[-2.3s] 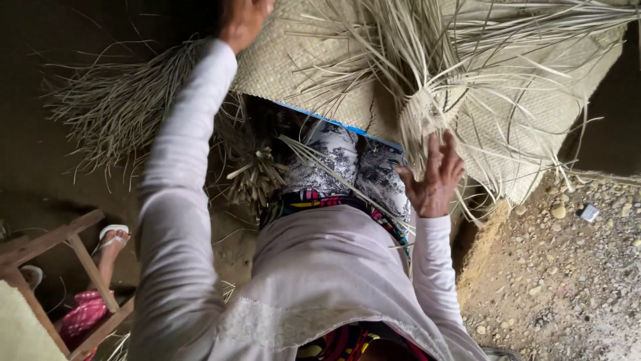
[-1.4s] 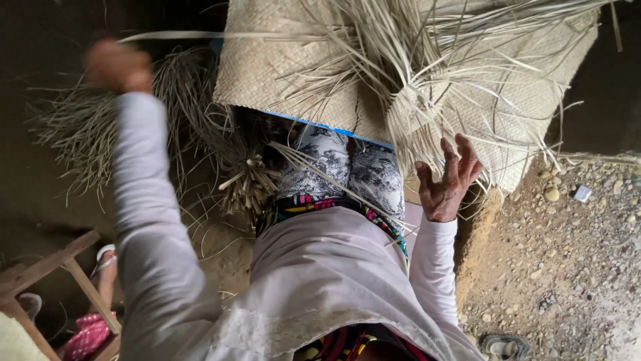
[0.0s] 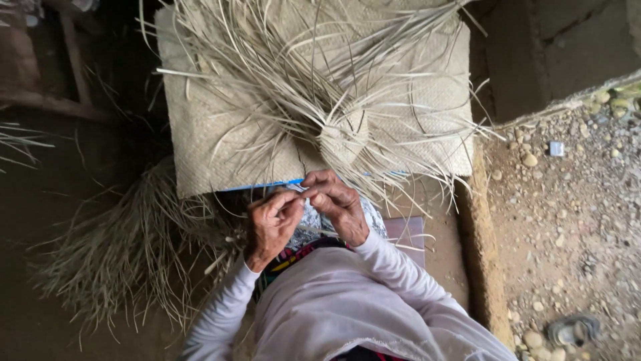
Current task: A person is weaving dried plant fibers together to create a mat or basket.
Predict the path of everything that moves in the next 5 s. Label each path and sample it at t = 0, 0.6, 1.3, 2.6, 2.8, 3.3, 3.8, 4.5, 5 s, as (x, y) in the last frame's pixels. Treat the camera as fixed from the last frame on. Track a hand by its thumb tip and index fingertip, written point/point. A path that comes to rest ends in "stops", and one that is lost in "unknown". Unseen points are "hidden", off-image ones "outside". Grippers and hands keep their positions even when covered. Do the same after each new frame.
single long fiber strip: (301, 192) (305, 158) (343, 133) (305, 153) (311, 156) (312, 138) (323, 122) (322, 122) hidden
left hand: (303, 197)/(303, 197) (199, 157)/(202, 158) (104, 160)/(114, 161) (226, 134)/(235, 135) (152, 113)/(155, 120) (272, 119)/(265, 98) (319, 124)/(315, 129) (313, 123)/(318, 124) (317, 130)/(320, 135)
right hand: (313, 194)/(302, 193) (452, 167)/(443, 168) (616, 162)/(613, 155) (379, 177)/(377, 179) (462, 194)/(459, 191) (342, 133)/(346, 134) (326, 111)/(331, 113) (324, 116)/(328, 118) (332, 114)/(330, 114)

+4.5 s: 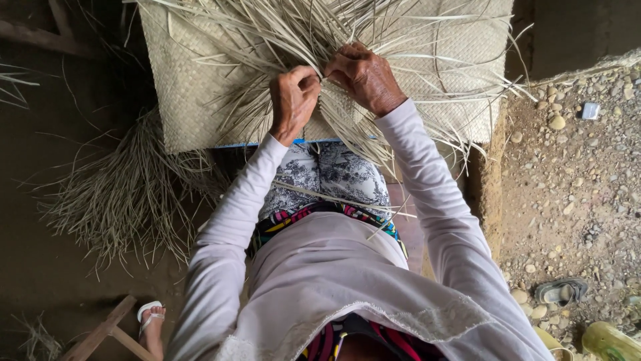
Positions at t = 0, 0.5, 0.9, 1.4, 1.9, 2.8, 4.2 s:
partly woven fiber basket: (339, 88) (340, 95) (336, 97) (341, 98) (350, 99) (355, 102) (339, 99)
left hand: (313, 78)/(318, 80) (317, 86)/(321, 92) (321, 94)/(321, 102) (323, 93)/(323, 98) (320, 97)/(322, 102) (324, 103)/(323, 103) (326, 93)/(321, 106)
right hand: (325, 71)/(329, 74) (335, 69)/(332, 69) (328, 80)/(324, 85) (327, 84)/(326, 88) (337, 88)/(284, 87) (319, 224)/(306, 192) (332, 86)/(343, 94)

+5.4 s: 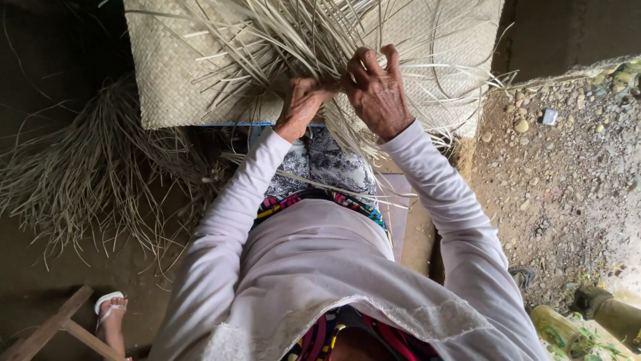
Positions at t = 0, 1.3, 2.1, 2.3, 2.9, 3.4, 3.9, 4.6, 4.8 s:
partly woven fiber basket: (346, 88) (352, 94) (370, 96) (371, 99) (377, 95) (368, 47) (336, 49) (340, 69) (340, 69)
small bunch of loose fiber strips: (309, 182) (309, 182) (309, 182) (309, 182) (309, 182) (309, 182) (309, 182) (324, 136) (319, 129)
left hand: (329, 85)/(324, 93) (347, 91)/(338, 98) (345, 93)/(343, 95) (349, 101)/(345, 104) (355, 106)/(340, 112) (341, 59)/(328, 59) (304, 52)/(300, 59) (306, 146)/(307, 135) (307, 150)/(310, 130)
right hand: (344, 75)/(350, 73) (352, 91)/(356, 91) (355, 128)/(356, 122) (354, 130)/(350, 126) (334, 148)/(364, 112) (433, 121)/(427, 103) (448, 113)/(467, 63) (361, 167)/(353, 164) (337, 153)/(327, 142)

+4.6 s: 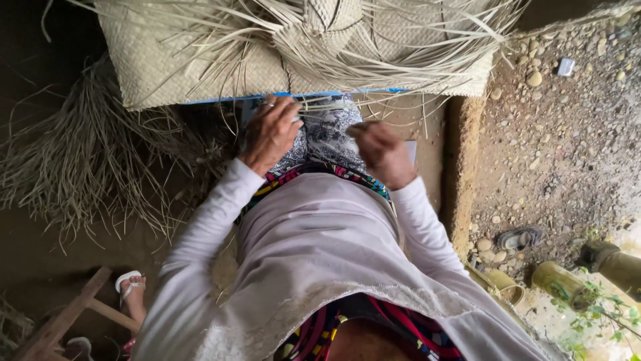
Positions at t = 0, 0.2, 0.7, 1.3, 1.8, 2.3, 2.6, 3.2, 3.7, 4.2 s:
small bunch of loose fiber strips: (319, 104) (311, 103) (316, 146) (302, 171) (306, 181) (301, 180) (294, 179) (293, 178) (285, 165) (291, 152)
left hand: (299, 117)/(300, 105) (302, 121)/(303, 99) (291, 144)/(289, 131) (279, 158)/(277, 157) (282, 161)/(272, 166) (282, 158)/(271, 166) (280, 156)/(270, 164) (273, 164)/(262, 170) (252, 112)/(245, 111) (247, 88)/(239, 103)
right hand: (360, 137)/(351, 134) (333, 123)/(322, 111) (327, 143)/(328, 139) (326, 154)/(329, 151) (327, 156)/(328, 153) (327, 157)/(328, 156) (324, 157)/(325, 156) (322, 160)/(326, 158) (321, 163)/(325, 161) (324, 164)/(328, 164)

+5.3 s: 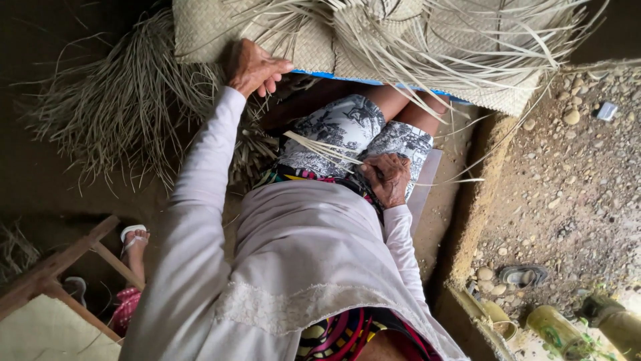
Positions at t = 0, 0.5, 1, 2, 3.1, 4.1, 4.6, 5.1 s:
partly woven fiber basket: (386, 14) (386, 14) (386, 14) (386, 14) (386, 14) (406, 5) (405, 34) (385, 34)
large bundle of dried fibers: (150, 70) (150, 70) (150, 70) (150, 70) (150, 70) (150, 70) (150, 70) (169, 79)
small bunch of loose fiber strips: (322, 148) (330, 149) (333, 157) (331, 152) (326, 173) stops
left hand: (294, 64)/(282, 70) (292, 61)/(283, 67) (292, 61)/(283, 70) (290, 59)/(282, 73) (292, 77)/(284, 53) (390, 42)/(391, 28) (303, 81)/(299, 69) (172, 172)/(199, 142)
right hand: (362, 166)/(365, 167) (359, 164)/(364, 166) (357, 164)/(361, 165) (355, 164)/(357, 164) (450, 162)/(459, 147) (406, 38)/(424, 2) (410, 52)/(422, 25) (390, 40)/(404, 14)

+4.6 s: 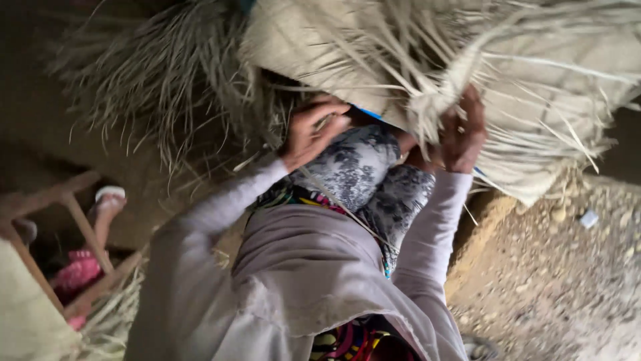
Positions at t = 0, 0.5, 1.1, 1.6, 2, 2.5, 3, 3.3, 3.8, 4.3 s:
partly woven fiber basket: (446, 88) (427, 83) (432, 88) (437, 89) (441, 91) (433, 86) (427, 70) (435, 62) (441, 65) (442, 59)
large bundle of dried fibers: (205, 50) (186, 84) (141, 99) (168, 82) (182, 73) (194, 66) stops
left hand: (346, 118)/(344, 107) (185, 179)/(216, 151) (177, 163)/(181, 149) unknown
right hand: (449, 107)/(467, 84) (433, 92)/(450, 70) (438, 89)/(447, 71) (449, 88)/(456, 69) (452, 93)/(453, 90) (444, 88)/(443, 81) (428, 101)/(439, 78) (419, 108)/(431, 86) (415, 109)/(414, 95) (435, 84)/(430, 75)

